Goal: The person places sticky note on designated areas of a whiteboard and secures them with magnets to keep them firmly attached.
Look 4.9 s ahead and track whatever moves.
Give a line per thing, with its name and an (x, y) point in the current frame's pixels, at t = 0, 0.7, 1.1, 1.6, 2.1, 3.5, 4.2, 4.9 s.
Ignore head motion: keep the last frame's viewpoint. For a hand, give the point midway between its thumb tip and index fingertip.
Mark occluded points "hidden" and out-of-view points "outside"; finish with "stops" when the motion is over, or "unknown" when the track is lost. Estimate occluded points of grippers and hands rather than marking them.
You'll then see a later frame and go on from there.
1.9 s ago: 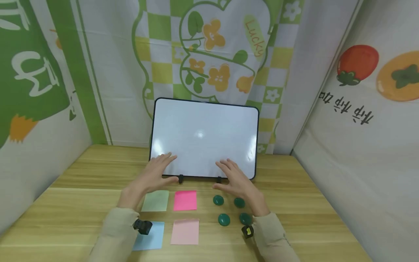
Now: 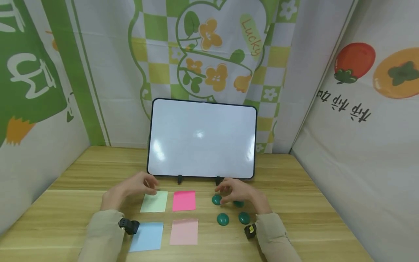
light green sticky note: (154, 202) (154, 204) (154, 203) (157, 200) (163, 193) (167, 148) stops
round green magnet: (217, 199) (217, 200) (217, 200) (216, 196) (213, 189) (211, 190) (213, 190) (209, 185)
left hand: (154, 189) (149, 194) (150, 193) (152, 188) (155, 182) (160, 140) (164, 136) (164, 136)
right hand: (212, 196) (212, 198) (212, 199) (210, 194) (207, 189) (207, 190) (208, 189) (204, 184)

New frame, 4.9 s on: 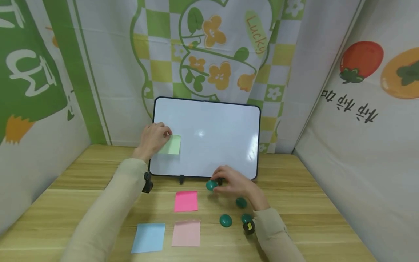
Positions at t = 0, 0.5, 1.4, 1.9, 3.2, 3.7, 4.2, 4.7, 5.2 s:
round green magnet: (211, 186) (200, 173) (183, 154) (179, 143) (172, 136) stops
right hand: (207, 185) (196, 173) (179, 154) (176, 144) (169, 137) (169, 136) (169, 136) (171, 138) (176, 144)

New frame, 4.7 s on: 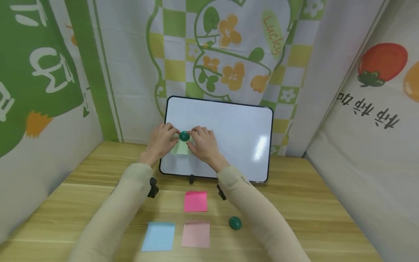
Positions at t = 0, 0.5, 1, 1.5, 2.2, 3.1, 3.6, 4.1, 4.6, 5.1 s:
left hand: (174, 136) (175, 138) (178, 144) (182, 149) (185, 162) (190, 177) (191, 183) (191, 187) (189, 190) (188, 193)
right hand: (183, 138) (188, 144) (192, 152) (199, 157) (206, 168) (217, 182) (222, 191) (225, 199) (226, 208) (229, 214)

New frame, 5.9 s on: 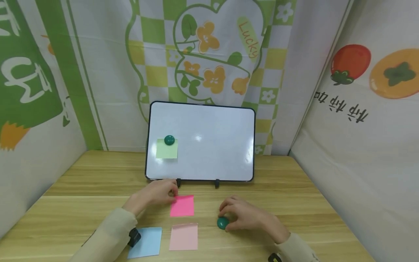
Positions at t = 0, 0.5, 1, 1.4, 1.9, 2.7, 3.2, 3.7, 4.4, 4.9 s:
hot pink sticky note: (182, 206) (182, 207) (181, 207) (181, 205) (183, 204) (184, 198) (186, 191) (189, 182) (192, 171) (192, 160)
round green magnet: (223, 223) (223, 223) (222, 224) (222, 224) (222, 222) (217, 212) (213, 204) (210, 193) (206, 181) (204, 171)
left hand: (172, 198) (172, 198) (172, 198) (172, 196) (173, 194) (174, 188) (176, 182) (178, 173) (180, 163) (180, 153)
right hand: (216, 221) (216, 222) (215, 222) (215, 222) (215, 220) (211, 211) (207, 203) (204, 193) (200, 181) (199, 171)

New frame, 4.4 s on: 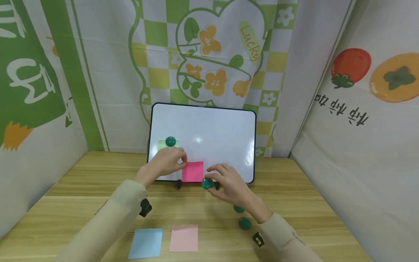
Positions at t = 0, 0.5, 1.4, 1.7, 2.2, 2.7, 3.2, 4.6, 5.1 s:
hot pink sticky note: (192, 172) (194, 161) (192, 154) stops
round green magnet: (207, 183) (205, 172) (196, 162) (198, 156) (197, 149) (195, 146) stops
left hand: (182, 164) (181, 154) (180, 147) (180, 145) (180, 144) (181, 143) stops
right hand: (201, 182) (200, 172) (191, 162) (192, 156) (192, 149) (190, 145) (188, 145) (189, 145) (191, 148)

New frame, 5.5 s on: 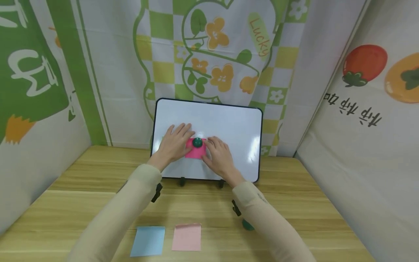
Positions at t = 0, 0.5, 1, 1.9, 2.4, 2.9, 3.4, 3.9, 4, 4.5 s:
left hand: (189, 140) (187, 145) (187, 149) (183, 157) (177, 167) (170, 179) (165, 188) (161, 198) (161, 199) (159, 210)
right hand: (197, 148) (201, 154) (202, 161) (211, 171) (216, 178) (221, 184) (224, 190) (227, 194) (228, 195) (232, 197)

